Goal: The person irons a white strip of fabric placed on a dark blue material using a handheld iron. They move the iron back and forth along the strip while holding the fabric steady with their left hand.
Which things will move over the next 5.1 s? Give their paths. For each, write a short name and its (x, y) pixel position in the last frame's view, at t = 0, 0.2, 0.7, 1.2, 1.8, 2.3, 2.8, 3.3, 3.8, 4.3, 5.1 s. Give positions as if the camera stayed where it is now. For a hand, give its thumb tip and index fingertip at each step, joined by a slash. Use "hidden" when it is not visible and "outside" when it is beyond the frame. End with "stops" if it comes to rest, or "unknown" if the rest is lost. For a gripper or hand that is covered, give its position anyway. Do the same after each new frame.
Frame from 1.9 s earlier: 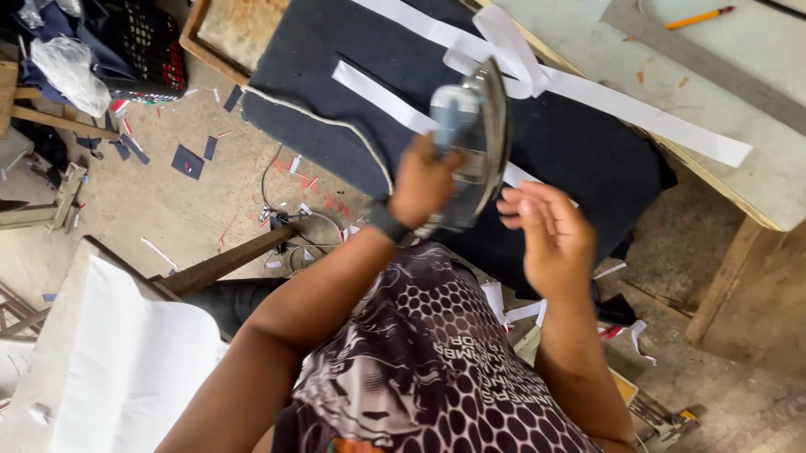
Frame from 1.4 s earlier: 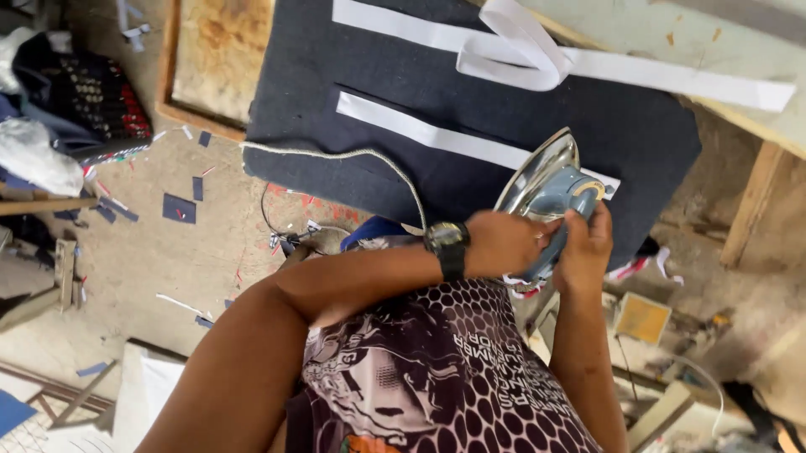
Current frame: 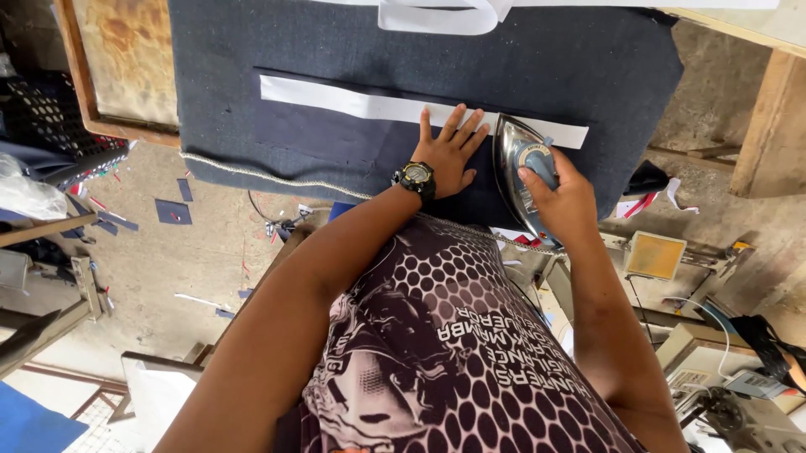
steel clothes iron with blue handle: (528, 174) (525, 165) (484, 137) (409, 119) (367, 115) (345, 116) (321, 111) (261, 97) (338, 113) (320, 113) (303, 105)
left hand: (473, 171)/(487, 125) (468, 169)/(482, 125) (397, 150)/(394, 106) (344, 133)/(338, 91) (291, 126)/(279, 82) (283, 124)/(274, 80) (258, 108)/(238, 67) (256, 135)/(236, 98) (280, 141)/(272, 98) (277, 141)/(270, 102) (272, 138)/(268, 102)
right hand: (521, 169)/(540, 148) (516, 164)/(537, 140) (466, 148)/(483, 116) (392, 138)/(409, 101) (352, 135)/(373, 98) (333, 139)/(352, 100) (292, 136)/(330, 99) (230, 121)/(264, 83) (309, 132)/(354, 101) (291, 132)/(333, 101) (271, 127)/(313, 91)

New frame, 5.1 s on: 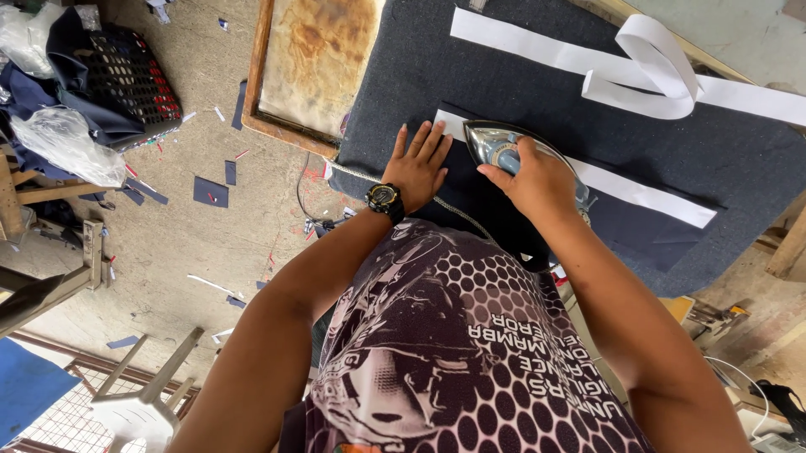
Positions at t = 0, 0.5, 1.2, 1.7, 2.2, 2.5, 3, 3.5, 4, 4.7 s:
steel clothes iron with blue handle: (516, 156) (485, 142) (601, 185) (668, 209) (730, 230) (733, 232) (675, 207) (623, 192) (614, 191) (612, 194)
left hand: (446, 170)/(450, 136) (429, 166)/(429, 130) (502, 187)/(512, 151) (518, 166)/(502, 141) (535, 153)/(498, 133) (539, 151)/(493, 128) (518, 144)/(469, 118) (495, 137)/(450, 109) (483, 143)/(450, 111) (488, 148)/(456, 114)
right hand: (483, 171)/(523, 143) (446, 156)/(487, 128) (568, 193)/(609, 175) (634, 217)/(667, 199) (700, 242)/(737, 226) (707, 248)/(747, 228) (640, 226)/(672, 200) (585, 205)/(619, 181) (588, 203)/(613, 168) (593, 212)/(618, 175)

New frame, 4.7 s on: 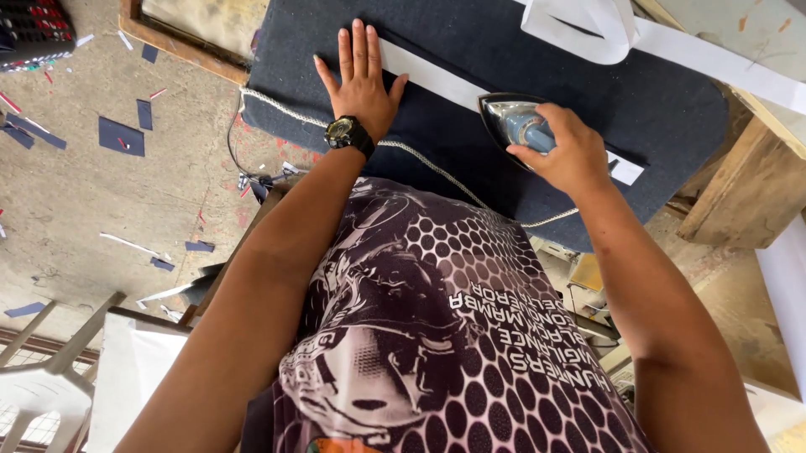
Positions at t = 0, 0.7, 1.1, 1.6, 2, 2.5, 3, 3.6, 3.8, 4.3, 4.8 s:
steel clothes iron with blue handle: (531, 131) (532, 130) (537, 130) (518, 124) (497, 116) (489, 118) (435, 87) (415, 78) (409, 74) (391, 54) (367, 47)
white braided iron cord: (403, 147) (403, 147) (400, 147) (312, 89) (282, 57) outside outside (186, 27) stops
left hand: (407, 73)/(370, 28) (398, 69)/(363, 23) (231, 104)/(259, 106) outside unknown
right hand: (512, 150)/(539, 109) (516, 146)/(545, 98) (519, 144)/(549, 95) (507, 134)/(535, 99) (486, 130)/(515, 96) (473, 130)/(505, 94) (416, 104)/(453, 73) (402, 60)/(429, 52) (397, 71)/(431, 30) (369, 74)/(418, 45) (340, 65)/(386, 39)

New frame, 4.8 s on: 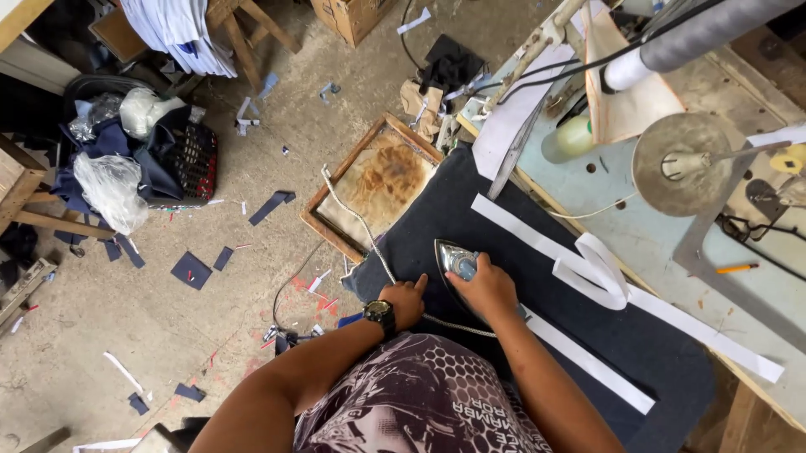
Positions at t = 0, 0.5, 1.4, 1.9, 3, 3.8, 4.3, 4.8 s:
steel clothes iron with blue handle: (466, 269) (463, 269) (455, 266) (473, 281) (459, 271) (449, 262) stops
left hand: (422, 301)/(424, 275) (407, 294)/(416, 267) stops
right hand: (448, 275)/(478, 267) (448, 274)/(478, 266) (438, 270)/(468, 264) (456, 288)/(487, 280) (445, 277)/(475, 268) (433, 268)/(462, 256) stops

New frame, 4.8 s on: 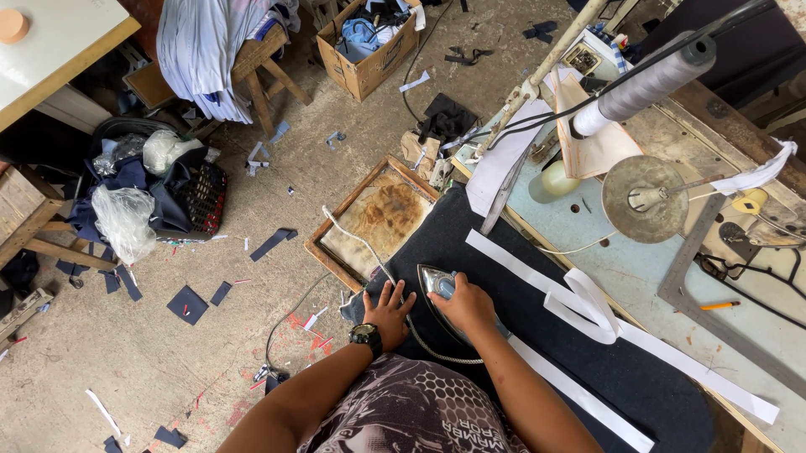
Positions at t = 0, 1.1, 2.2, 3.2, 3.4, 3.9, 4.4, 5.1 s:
steel clothes iron with blue handle: (445, 291) (474, 309) stops
right hand: (430, 295)/(457, 286) (461, 312)/(489, 306) stops

